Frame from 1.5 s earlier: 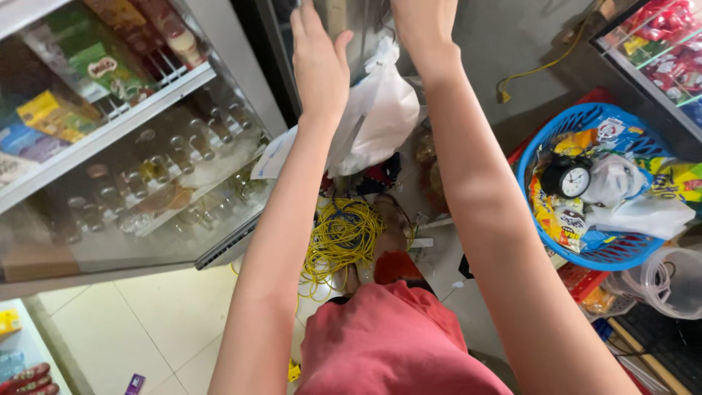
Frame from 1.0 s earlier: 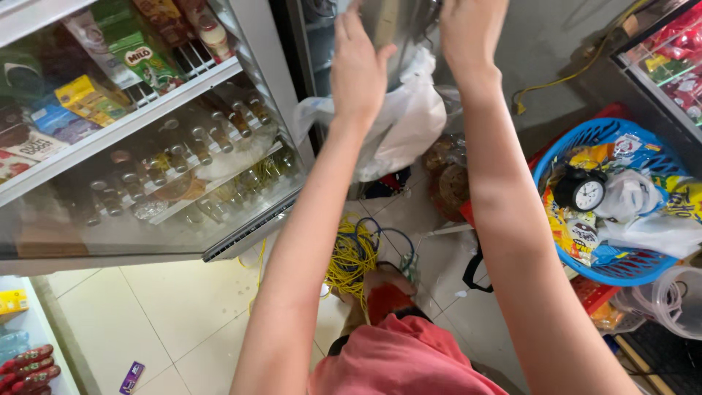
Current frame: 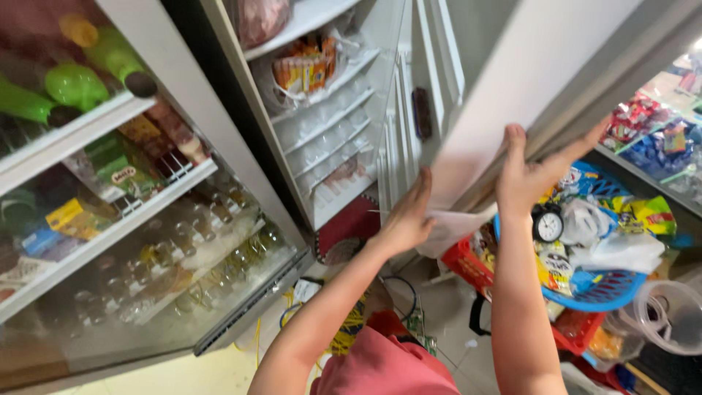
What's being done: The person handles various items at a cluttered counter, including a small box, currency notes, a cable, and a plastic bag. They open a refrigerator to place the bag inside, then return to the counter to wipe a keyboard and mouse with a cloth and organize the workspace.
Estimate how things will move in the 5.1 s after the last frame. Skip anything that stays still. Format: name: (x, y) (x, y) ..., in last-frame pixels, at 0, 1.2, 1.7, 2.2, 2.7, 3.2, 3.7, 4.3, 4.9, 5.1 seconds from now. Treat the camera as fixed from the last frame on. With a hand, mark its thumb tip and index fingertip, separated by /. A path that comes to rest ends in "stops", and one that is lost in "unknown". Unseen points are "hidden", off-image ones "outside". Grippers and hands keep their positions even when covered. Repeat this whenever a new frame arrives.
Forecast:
grey refrigerator door: (505, 99) (441, 23) stops
wooden spatula: hidden outside outside (350, 135) (309, 125) (328, 118) (324, 92) (327, 81) outside outside
white plastic bag of ice: hidden hidden hidden hidden hidden hidden (279, 121) (277, 107) (352, 178) (344, 170)
left hand: (435, 220)/(425, 168) (284, 47)/(278, 19) (257, 48)/(225, 20) (322, 107)/(324, 96) (342, 177)/(347, 164) (284, 133)/(293, 132) (260, 134)/(281, 127) (265, 106)/(280, 114) (359, 213)/(366, 215) (354, 223)/(358, 221)
right hand: (513, 132)/(605, 121) outside (380, 11)/(376, 16) (353, 156)/(359, 145) (308, 135)/(309, 125) (334, 144)/(340, 137) (333, 122)/(336, 115) (336, 113)/(341, 105) (339, 37)/(369, 9) (360, 159)/(371, 125)

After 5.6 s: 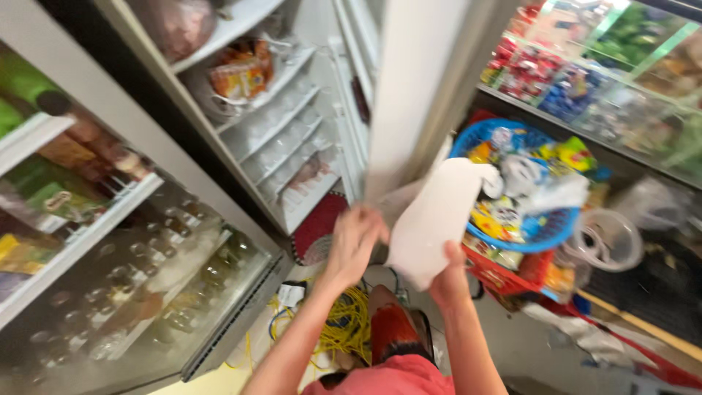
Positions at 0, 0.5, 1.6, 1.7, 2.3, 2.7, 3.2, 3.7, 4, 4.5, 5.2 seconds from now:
grey refrigerator door: (411, 99) (383, 125) (572, 167) stops
white plastic bag of ice: (437, 222) (541, 264) (648, 322) (661, 328) outside outside outside stops
left hand: (380, 224)/(382, 233) (421, 166)/(435, 142) (598, 300)/(616, 276) (618, 315)/(635, 289) outside outside outside (650, 371)/(646, 342) outside/(608, 387) outside/(643, 381) outside/(701, 315)
right hand: (451, 242)/(433, 222) (577, 289)/(515, 259) outside/(650, 318) outside/(665, 325) outside outside outside (682, 359)/(683, 354) outside/(651, 394) outside/(675, 394) outside

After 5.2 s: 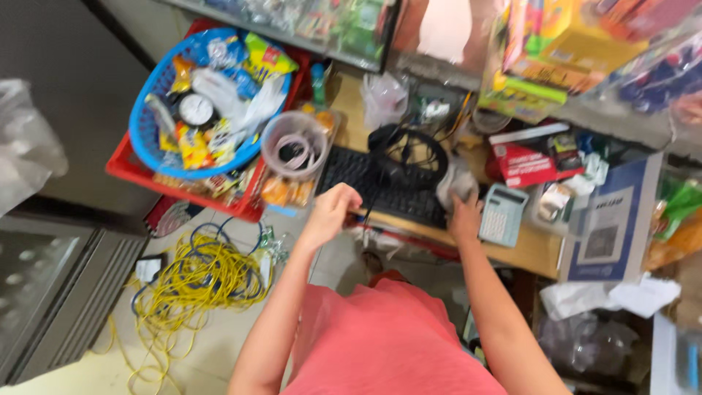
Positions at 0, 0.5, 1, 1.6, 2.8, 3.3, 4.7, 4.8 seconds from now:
grey cloth: (457, 183) (510, 181) (503, 196) (419, 189) (553, 221) (616, 230) (457, 217) (466, 215)
black headphones with cable: (406, 159) (411, 150) (403, 123) (367, 100) (413, 138) (495, 122) stops
left hand: (352, 192)/(356, 197) (405, 181)/(407, 173) (375, 137)/(378, 132) (333, 137)/(336, 137) (391, 184)/(387, 154) (454, 199)/(453, 193) (464, 202)/(463, 197) (462, 208)/(460, 206)
right hand: (449, 211)/(451, 190) (534, 188)/(522, 177) (524, 183)/(506, 178) (409, 190)/(401, 175) (563, 206)/(568, 190) (657, 225)/(658, 210) (463, 200)/(458, 197) (486, 196)/(478, 193)

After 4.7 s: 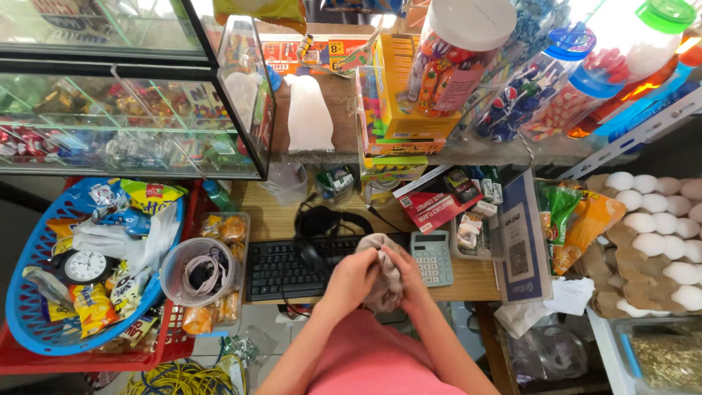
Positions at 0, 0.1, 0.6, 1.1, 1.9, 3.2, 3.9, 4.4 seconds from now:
grey cloth: (383, 274) (392, 268) (405, 261) (367, 277) (430, 321) (503, 387) (441, 381) (418, 385)
black headphones with cable: (329, 236) (329, 236) (329, 236) (339, 227) (347, 273) outside hidden outside
left hand: (378, 265)/(376, 260) (378, 271)/(377, 269) (314, 224)/(313, 230) (290, 243)/(285, 249) (328, 255)/(313, 221) (501, 314)/(499, 234) (430, 320)/(450, 240) (402, 305)/(403, 298)
right hand: (387, 251)/(384, 247) (409, 238)/(402, 236) (395, 244)/(390, 232) (355, 261)/(361, 245) (416, 286)/(412, 291) (538, 359)/(574, 339) (432, 352)/(515, 333) (414, 353)/(465, 319)

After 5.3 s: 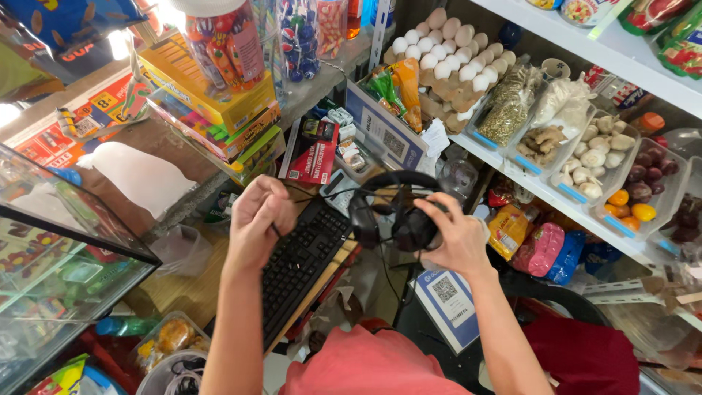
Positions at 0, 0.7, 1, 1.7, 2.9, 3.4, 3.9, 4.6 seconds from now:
grey cloth: (431, 261) (417, 261) (400, 248) (419, 264) (315, 204) stops
black headphones with cable: (395, 214) (379, 214) (377, 193) (374, 201) (287, 237) (280, 231) (263, 242) (268, 251)
left hand: (274, 194)/(282, 199) (248, 201)/(257, 213) (263, 245)/(249, 255) (321, 226)/(317, 206) (324, 188)/(312, 183) (312, 191)/(300, 186) (285, 213)/(273, 208) (283, 259)/(276, 250)
right hand: (416, 252)/(416, 202) (404, 249)/(403, 204) (392, 227)/(413, 186) (426, 224)/(402, 201) (346, 151)/(343, 141) unknown

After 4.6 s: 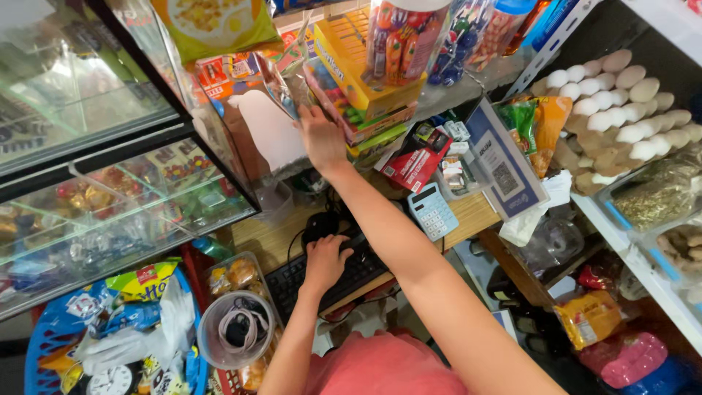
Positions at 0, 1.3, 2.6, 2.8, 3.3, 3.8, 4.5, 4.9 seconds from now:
blue snack packet: (279, 88) (308, 104) hidden hidden hidden hidden hidden hidden
folded purple banknote: hidden (274, 101) (503, 266) (512, 261) (501, 235) (510, 235) (482, 252) (479, 219)
left hand: (349, 251)/(346, 240) (348, 269)/(336, 259) (484, 262)/(480, 252) (507, 265)/(509, 246) (493, 233)/(501, 232) (499, 237)/(509, 230) (474, 257)/(478, 247) (476, 223)/(480, 209)
right hand: (296, 125)/(302, 119) (358, 219)/(357, 203) (511, 267)/(512, 255) (520, 263)/(519, 253) (566, 244)/(575, 241) (561, 189)/(564, 187) (555, 190)/(556, 188) (543, 280)/(541, 273)

